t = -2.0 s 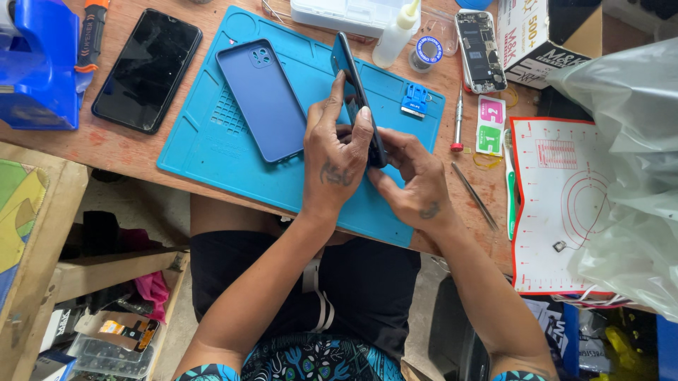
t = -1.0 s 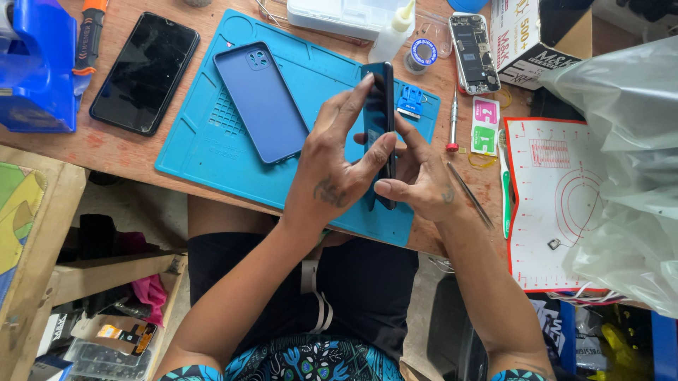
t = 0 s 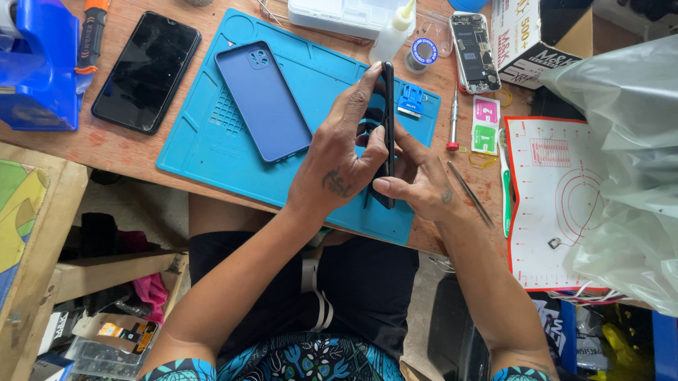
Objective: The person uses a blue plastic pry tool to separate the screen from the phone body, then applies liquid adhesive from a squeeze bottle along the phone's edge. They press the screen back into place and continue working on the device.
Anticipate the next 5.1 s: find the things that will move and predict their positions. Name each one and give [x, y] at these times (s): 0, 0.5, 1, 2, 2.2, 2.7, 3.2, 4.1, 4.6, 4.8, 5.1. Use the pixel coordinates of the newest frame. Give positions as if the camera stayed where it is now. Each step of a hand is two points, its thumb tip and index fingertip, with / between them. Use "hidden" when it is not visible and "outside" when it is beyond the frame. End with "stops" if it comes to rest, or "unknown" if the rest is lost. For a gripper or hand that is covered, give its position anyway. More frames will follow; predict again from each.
left hand: [379, 132]/[373, 61] [385, 117]/[374, 56] [376, 124]/[373, 55] [382, 110]/[372, 61] [388, 115]/[375, 61] [385, 127]/[374, 68] [381, 110]/[374, 63] [377, 106]/[374, 66] [377, 113]/[371, 68] [379, 104]/[376, 66] [397, 89]/[381, 58]
right hand: [379, 187]/[382, 116] [377, 189]/[384, 117] [374, 193]/[383, 116] [373, 193]/[376, 117] [371, 194]/[377, 116] [367, 194]/[373, 121] [369, 193]/[379, 112] [366, 197]/[378, 113] [363, 198]/[375, 112] [366, 194]/[379, 111] [364, 193]/[378, 107]

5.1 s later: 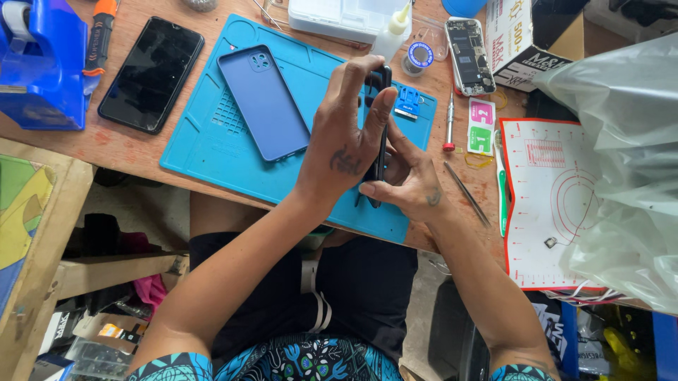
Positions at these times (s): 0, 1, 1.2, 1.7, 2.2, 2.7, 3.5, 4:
thin glossy dark phone cover panel: [364, 119] hidden hidden hidden [363, 143] [357, 143] [362, 138] [365, 134]
left hand: [396, 87]/[379, 58] [380, 92]/[376, 69] [382, 90]/[377, 67] [388, 84]/[388, 65] [400, 81]/[395, 57] [386, 87]/[382, 65] [377, 97]/[374, 55] [413, 93]/[383, 69]

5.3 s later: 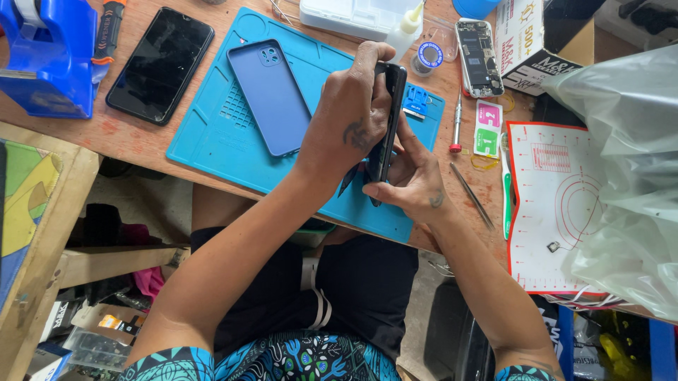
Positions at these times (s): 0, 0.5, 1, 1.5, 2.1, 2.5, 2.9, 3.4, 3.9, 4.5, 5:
black phone body with exposed battery: [387, 135] [387, 143] [381, 159] [387, 166] [388, 166] [390, 163] [389, 161] [387, 156] stops
thin glossy dark phone cover panel: [359, 138] [365, 131] hidden hidden hidden hidden hidden [366, 129] [366, 130] [371, 116] [367, 124]
left hand: [384, 101]/[391, 53] [400, 112]/[388, 74] [396, 122]/[395, 96] [402, 143]/[411, 81] [416, 124]/[403, 105] [410, 121]/[410, 75] [413, 96]/[398, 90] [403, 82]/[385, 88] [386, 121]/[395, 93] [383, 118]/[401, 68] [373, 116]/[392, 71]
right hand: [367, 189]/[392, 104] [366, 198]/[370, 120] [454, 105]/[427, 74] [417, 143]/[410, 91] [427, 141]/[410, 87] [430, 122]/[409, 89] [434, 119]/[406, 87] [436, 120]/[408, 87] [435, 115]/[404, 86] [407, 142]/[402, 80] [410, 139]/[401, 82]

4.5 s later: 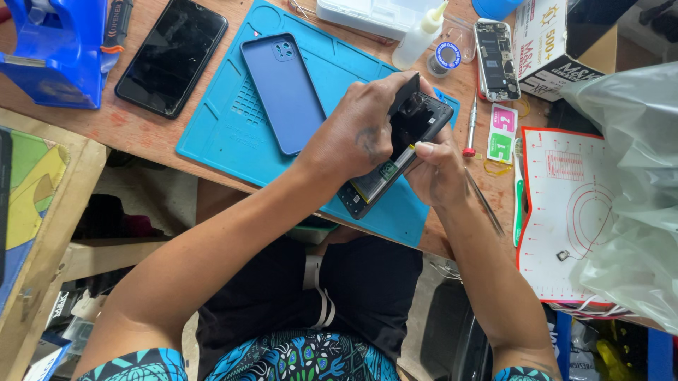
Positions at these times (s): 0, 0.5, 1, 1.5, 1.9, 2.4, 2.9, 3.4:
black phone body with exposed battery: [398, 156] [398, 156] [400, 159] [401, 161] [400, 164] [403, 168] [407, 169] [406, 162]
thin glossy dark phone cover panel: [387, 119] [384, 126] [384, 137] [383, 134] hidden hidden hidden hidden
left hand: [399, 121]/[422, 71] [391, 119]/[413, 74] [398, 136]/[415, 109] [386, 145]/[404, 101] [382, 146]/[403, 103] [391, 141]/[405, 102] [386, 147]/[400, 105] [398, 143]/[401, 101]

